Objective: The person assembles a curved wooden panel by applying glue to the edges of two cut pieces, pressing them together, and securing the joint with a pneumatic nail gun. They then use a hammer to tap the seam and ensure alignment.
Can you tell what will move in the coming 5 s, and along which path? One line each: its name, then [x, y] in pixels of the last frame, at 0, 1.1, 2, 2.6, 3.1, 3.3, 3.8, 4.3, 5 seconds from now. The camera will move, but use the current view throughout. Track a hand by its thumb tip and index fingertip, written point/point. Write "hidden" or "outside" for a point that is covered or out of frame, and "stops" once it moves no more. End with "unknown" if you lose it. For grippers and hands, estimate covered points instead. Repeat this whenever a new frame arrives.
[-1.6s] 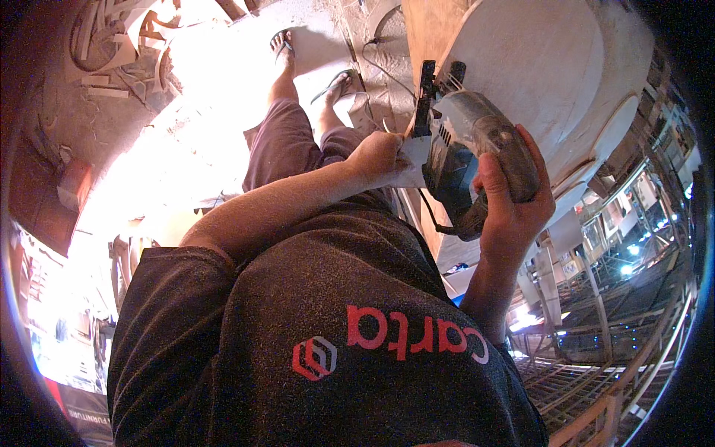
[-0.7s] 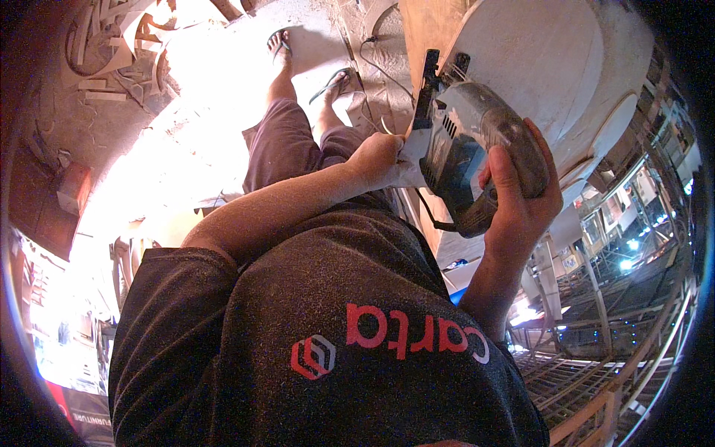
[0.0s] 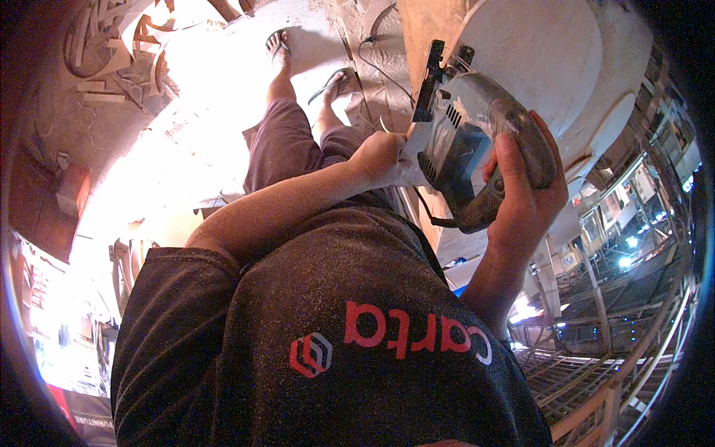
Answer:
electric jigsaw: [478, 143] [507, 163] [509, 252] [493, 197] [498, 205] stops
round plywood disc with seam: [528, 63] [528, 63] [528, 63] [528, 63] [528, 63] [528, 63] [520, 73] [548, 110] [604, 93]
curved plywood offcut: [413, 159] [406, 150] [366, 96] hidden hidden outside stops
left hand: [409, 166]/[407, 154] [400, 158]/[401, 147] [386, 162]/[387, 148] [115, 153]/[117, 134] [80, 87]/[88, 71] [137, 44]/[145, 38] [199, 67]/[200, 67] [214, 52]/[211, 45] [225, 119]/[223, 95]
right hand: [505, 134]/[524, 116] [514, 139]/[530, 114] [518, 254]/[515, 246] [498, 202]/[494, 189] [440, 154]/[444, 148] [423, 135]/[405, 123] [451, 112]/[432, 98] [471, 139]/[463, 129] [576, 97]/[577, 94]

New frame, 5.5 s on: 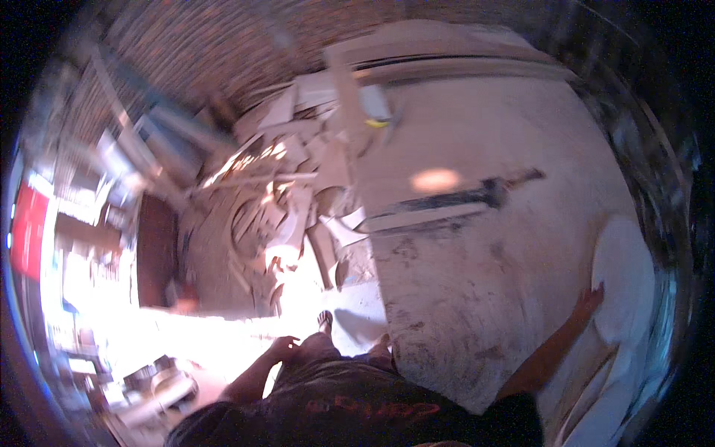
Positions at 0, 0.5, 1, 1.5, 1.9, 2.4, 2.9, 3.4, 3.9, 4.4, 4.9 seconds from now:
round plywood disc with seam: [622, 279] hidden hidden hidden hidden hidden hidden hidden [632, 291] stops
left hand: [301, 350]/[299, 340] [317, 347]/[317, 349] [279, 381]/[279, 380] [320, 371]/[337, 371] [305, 358]/[320, 348] [324, 389]/[327, 388] [309, 401]/[310, 397] [354, 436]/[358, 427] outside outside outside
right hand: [601, 288]/[599, 284] [375, 317]/[366, 307] [311, 262]/[309, 253] [253, 265]/[257, 265] [208, 275]/[210, 276] [220, 294]/[223, 296] [211, 333]/[213, 334] [212, 384]/[214, 383] [244, 444]/[245, 442] outside outside

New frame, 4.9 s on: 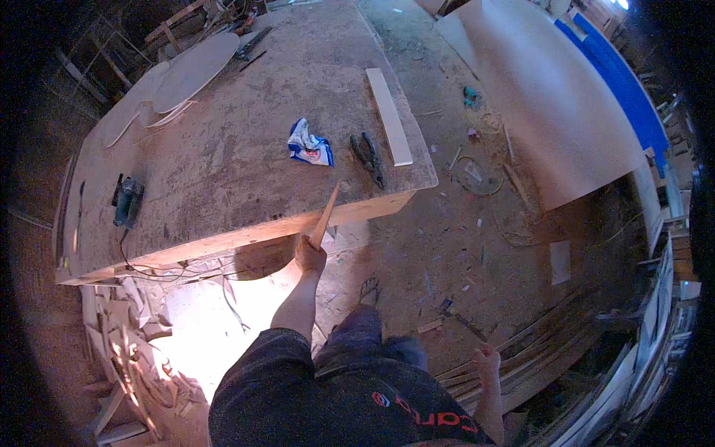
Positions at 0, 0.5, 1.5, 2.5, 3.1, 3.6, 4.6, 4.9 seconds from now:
long pointed triangular plywood piece: [317, 237] [295, 231] [280, 82] [295, 69] [311, 87] [315, 65] [316, 58] [312, 59]
blunt wedge-shaped plywood piece: hidden hidden hidden hidden hidden [238, 28] [238, 28] [215, 50]
round plywood disc: [195, 70] [195, 70] [195, 70] [195, 70] [195, 70] [195, 70] [171, 111] [157, 140]
left hand: [319, 244]/[313, 238] [310, 219]/[303, 214] [410, 47]/[403, 47] outside [372, 57]/[379, 59] [363, 60]/[370, 63] [330, 70]/[319, 77] [329, 70]/[317, 78]
right hand: [477, 354]/[481, 347] [491, 311]/[489, 308] [516, 201]/[514, 200] [378, 31]/[367, 40] outside [333, 10]/[340, 12] [204, 76]/[204, 85] [207, 77]/[197, 74]

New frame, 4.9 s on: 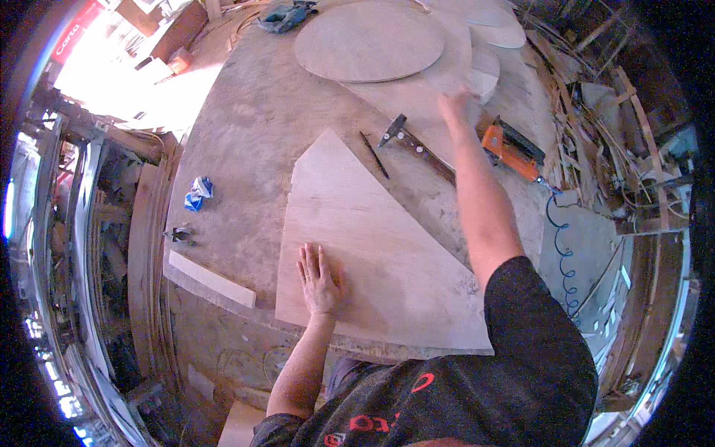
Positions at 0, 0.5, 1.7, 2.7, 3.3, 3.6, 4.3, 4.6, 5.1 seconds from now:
long pointed triangular plywood piece: [374, 257] [376, 259] [364, 174] stops
blunt wedge-shaped plywood piece: [425, 98] [445, 78] [375, 353] [352, 362] [347, 339] [353, 336] [365, 336] stops
round plywood disc: [370, 41] [370, 41] [370, 41] [370, 41] [370, 41] [370, 41] [379, 45] [388, 42] [420, 51]
left hand: [342, 271]/[319, 248] [341, 268]/[318, 245] [289, 356]/[283, 351] [278, 399]/[276, 401] [276, 364]/[276, 366] [282, 362]/[283, 358] [264, 380]/[262, 379] [267, 394]/[267, 395] [258, 386]/[260, 386]
right hand: [433, 99]/[447, 85] [494, 77]/[484, 77] [337, 374]/[334, 370] [417, 391]/[425, 385] [423, 352]/[424, 348] [442, 355]/[449, 357] [390, 64]/[395, 71] [386, 52]/[386, 58] [412, 68]/[411, 64]

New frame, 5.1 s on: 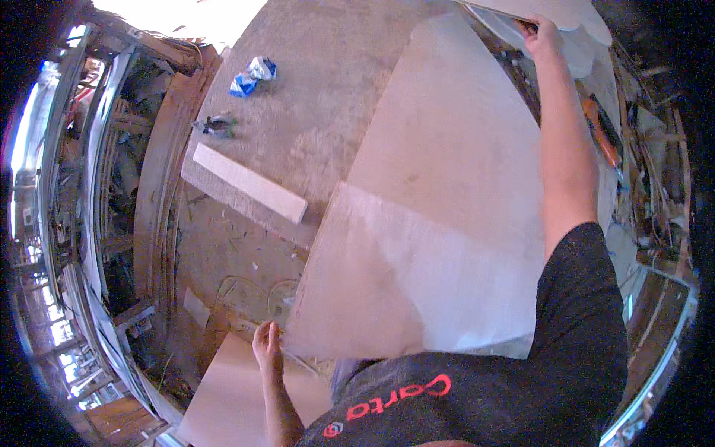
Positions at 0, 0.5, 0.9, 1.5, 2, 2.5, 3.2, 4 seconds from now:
blunt wedge-shaped plywood piece: [402, 285] [356, 310] [344, 305] [343, 313] [354, 292] [352, 297] [353, 301] [361, 306]
round plywood disc: [520, 9] [436, 292] [450, 286] [449, 260] [458, 259] [456, 250] [458, 243] [455, 253]
left hand: [273, 328]/[274, 328] [281, 303]/[283, 299] [291, 304]/[293, 296] [299, 306]/[297, 293] [304, 282]/[297, 259] [310, 287]/[307, 265] [312, 286]/[306, 264] [314, 290]/[306, 269]
right hand: [517, 18]/[516, 15] [482, 322]/[503, 298] [477, 320]/[498, 306] [491, 315]/[510, 303] [492, 307]/[509, 298] [496, 311]/[513, 301] [502, 307]/[519, 299] [522, 323]/[524, 309]

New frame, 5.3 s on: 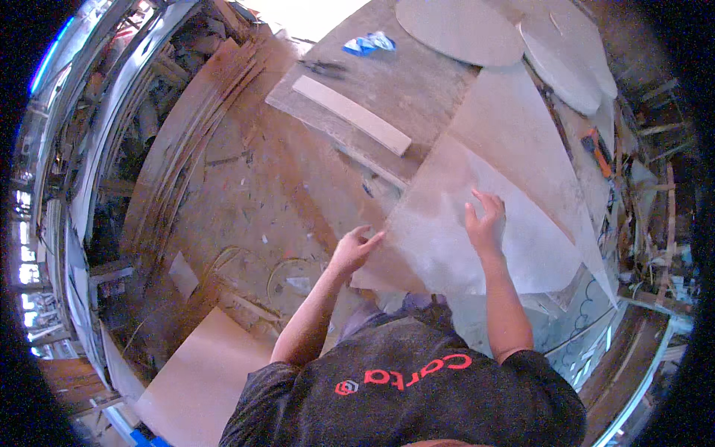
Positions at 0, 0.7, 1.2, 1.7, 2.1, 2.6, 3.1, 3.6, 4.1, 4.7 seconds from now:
blunt wedge-shaped plywood piece: [469, 229] [447, 228] [459, 230] [474, 233] [474, 233] [473, 208] [501, 230] stops
blue and white glue packet: [369, 44] [370, 48] [410, 71] [606, 316] [557, 318] [612, 234] [580, 200] [589, 194] [584, 187] [594, 211]
left hand: [382, 236]/[368, 228] [395, 247]/[388, 253] [398, 238]/[395, 237] [417, 193]/[398, 204] [412, 187]/[408, 187] [403, 194]/[396, 191] [430, 207]/[412, 197] [444, 204]/[411, 202] [446, 203]/[415, 201] [439, 202]/[418, 200]
right hand: [469, 206]/[475, 193] [389, 40]/[392, 34] [438, 67]/[429, 67] [616, 311]/[623, 307] [576, 313]/[569, 306] [588, 220]/[584, 203] [547, 207]/[541, 179] [561, 189]/[554, 171] [566, 191]/[557, 175] [579, 202]/[568, 190]

